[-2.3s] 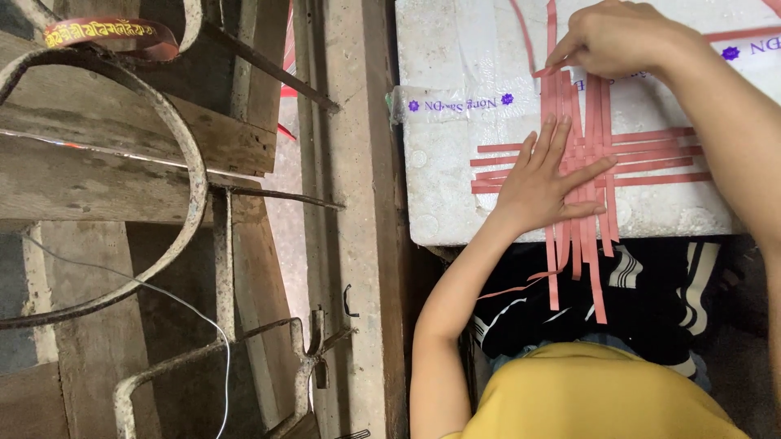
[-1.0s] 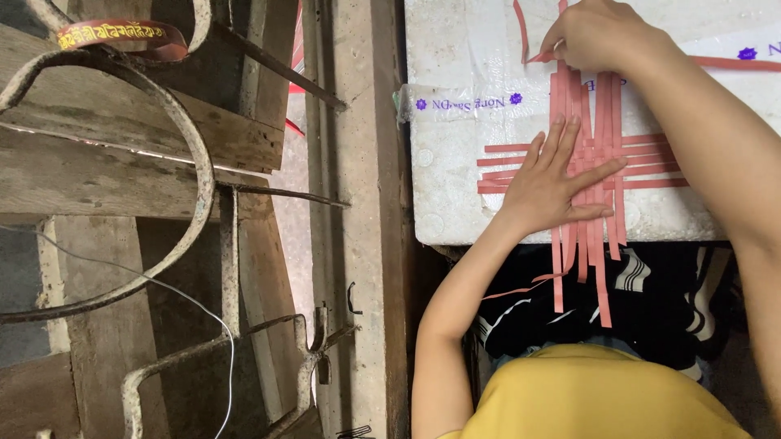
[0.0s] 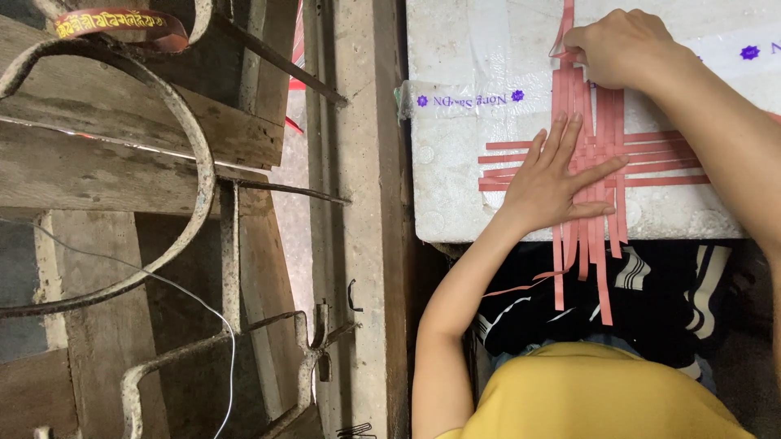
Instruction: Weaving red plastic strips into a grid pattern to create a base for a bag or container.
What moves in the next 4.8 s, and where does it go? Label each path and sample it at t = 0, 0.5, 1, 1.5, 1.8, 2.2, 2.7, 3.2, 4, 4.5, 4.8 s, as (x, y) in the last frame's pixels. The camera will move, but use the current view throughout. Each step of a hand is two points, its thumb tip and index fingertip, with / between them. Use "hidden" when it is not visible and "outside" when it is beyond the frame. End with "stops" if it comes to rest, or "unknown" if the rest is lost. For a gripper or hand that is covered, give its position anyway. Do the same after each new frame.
long red plastic strip: (565, 55) (565, 55) (564, 56) (564, 66) (553, 84) (554, 75) (562, 63) (559, 61) (560, 62) (565, 57) (566, 55)
right hand: (584, 54)/(572, 56) (586, 54)/(582, 62) (577, 50)/(571, 53) (571, 66)/(574, 73) (568, 74)/(559, 88) (563, 71)/(566, 84) (572, 62)/(567, 73) (559, 61)/(560, 68) (561, 63)/(568, 71) (567, 59)/(576, 70) (581, 54)/(578, 72)

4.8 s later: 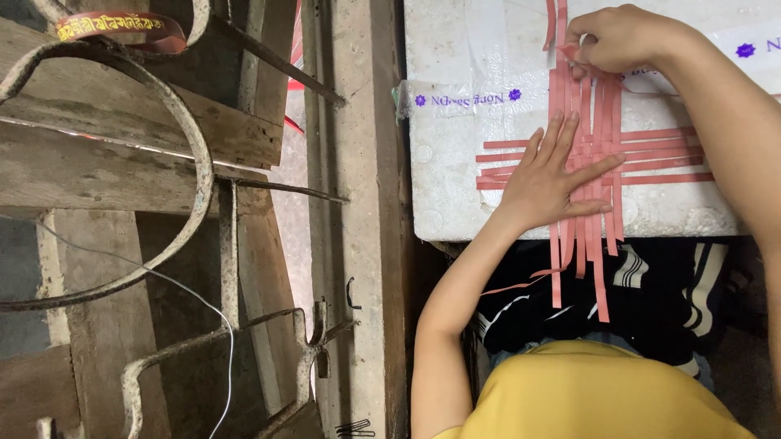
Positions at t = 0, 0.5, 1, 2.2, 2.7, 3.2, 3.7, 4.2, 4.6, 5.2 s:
long red plastic strip: (567, 51) (559, 65) (551, 89) (546, 78) (542, 79) (567, 57) (563, 56) (564, 47) (557, 54) (548, 58)
right hand: (583, 50)/(579, 68) (571, 66)/(563, 78) (559, 89)/(559, 96) (547, 75)/(565, 87) (540, 83)/(554, 82) (560, 56)/(570, 71) (557, 57)/(569, 70) (557, 52)/(575, 68) (550, 62)/(564, 73) (542, 65)/(570, 75)

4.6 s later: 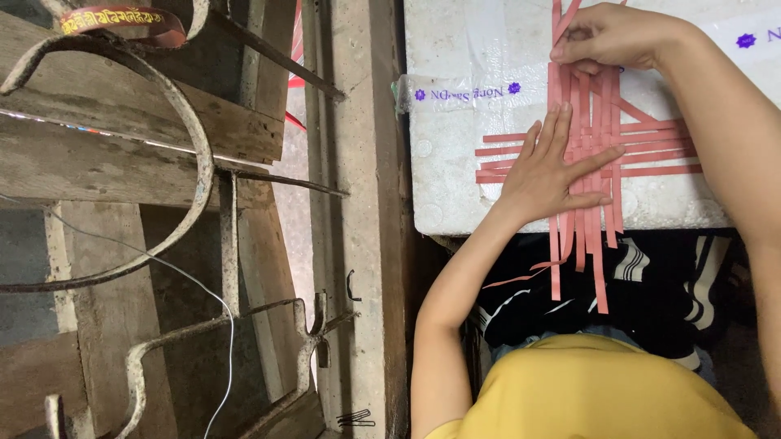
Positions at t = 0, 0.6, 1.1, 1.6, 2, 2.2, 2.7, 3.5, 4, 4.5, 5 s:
long red plastic strip: (558, 49) (549, 52) (554, 50) (554, 65) (541, 83) (539, 98) (573, 105) (573, 105) (557, 107) (554, 95) (561, 95)
right hand: (551, 57)/(564, 68) (542, 60)/(571, 69) (549, 52)/(562, 75) (548, 74)/(570, 89) (535, 87)/(550, 90) (532, 99)/(544, 99) (542, 76)/(552, 76) (530, 74)/(541, 84) (525, 98)/(535, 100) (537, 64)/(552, 69) (523, 70)/(533, 76)

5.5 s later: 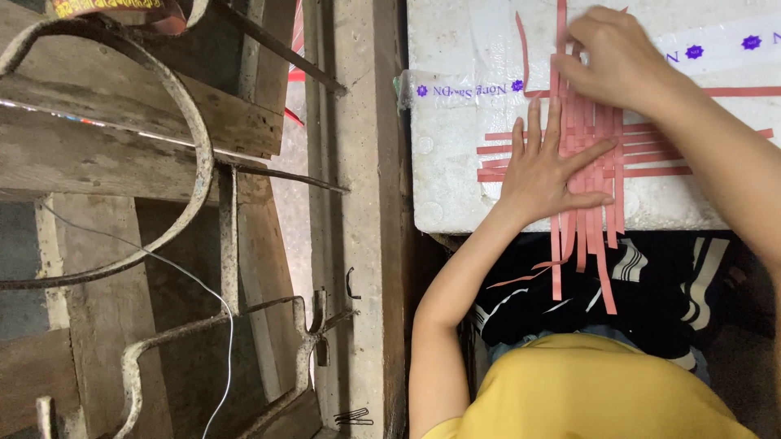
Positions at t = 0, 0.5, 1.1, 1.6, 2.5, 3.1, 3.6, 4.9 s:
long red plastic strip: (574, 94) (591, 103) (613, 101) (615, 108) (608, 114) (601, 117) (601, 119) (595, 118)
left hand: (613, 201)/(612, 133) (612, 201)/(606, 128) (611, 201)/(596, 120) (611, 200)/(596, 121) (610, 199)/(572, 116) (610, 202)/(565, 116) (609, 202)/(551, 117) (530, 129)/(541, 128)
right hand: (558, 59)/(563, 49) (588, 98)/(576, 101) (626, 102)/(619, 95) (615, 122)/(615, 103) (605, 139)/(606, 108) (602, 138)/(598, 116) (584, 151)/(599, 115) (562, 172)/(577, 117)

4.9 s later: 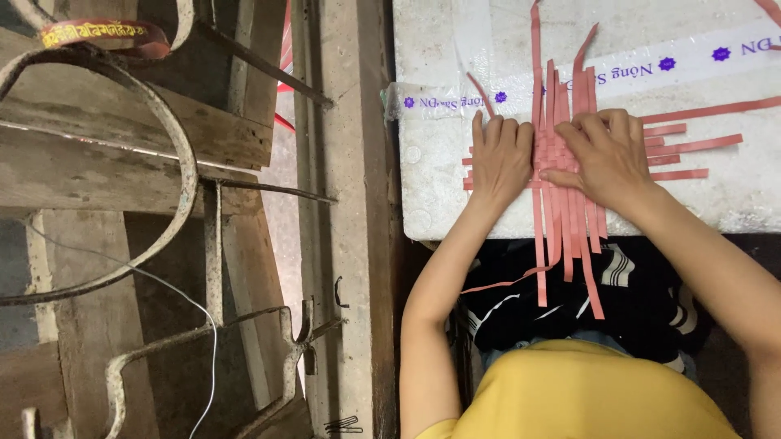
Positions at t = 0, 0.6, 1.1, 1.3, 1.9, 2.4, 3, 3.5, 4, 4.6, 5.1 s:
long red plastic strip: (576, 127) (574, 130) (572, 132) (572, 135) (587, 128) (593, 128) stops
left hand: (513, 138)/(523, 137) (543, 197)/(528, 155) (554, 196)/(535, 153) (548, 182)/(540, 147) (584, 156)/(569, 123) (581, 156)/(576, 123) (589, 161)/(561, 120) (540, 157)/(551, 121) (544, 155)/(560, 125) stops
right hand: (546, 179)/(559, 125) (554, 162)/(563, 126) (557, 157)/(565, 128) (580, 154)/(562, 126) (585, 175)/(594, 123) (604, 196)/(595, 128) (600, 198)/(589, 133) (603, 198)/(587, 136) (595, 197)/(582, 141) (583, 202)/(582, 131) (581, 204)/(589, 126)

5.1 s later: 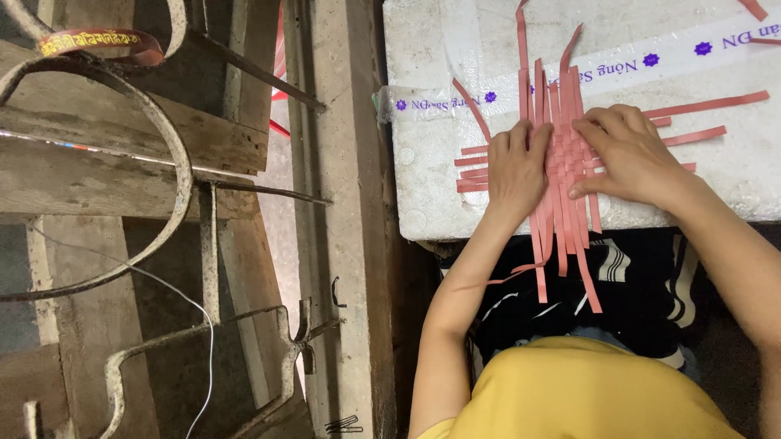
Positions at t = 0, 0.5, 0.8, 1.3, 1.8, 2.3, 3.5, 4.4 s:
left hand: (535, 150)/(544, 123) (527, 148)/(524, 127) (536, 149)/(522, 128) (532, 151)/(525, 129) (535, 147)/(532, 126) (509, 147)/(518, 129) (506, 137)/(510, 143) (576, 175)/(584, 134)
right hand: (570, 199)/(574, 122) (570, 194)/(564, 122) (569, 195)/(570, 135) (568, 192)/(573, 129) (568, 192)/(571, 132) (567, 193)/(573, 135) (567, 195)/(572, 137) (576, 198)/(591, 127)

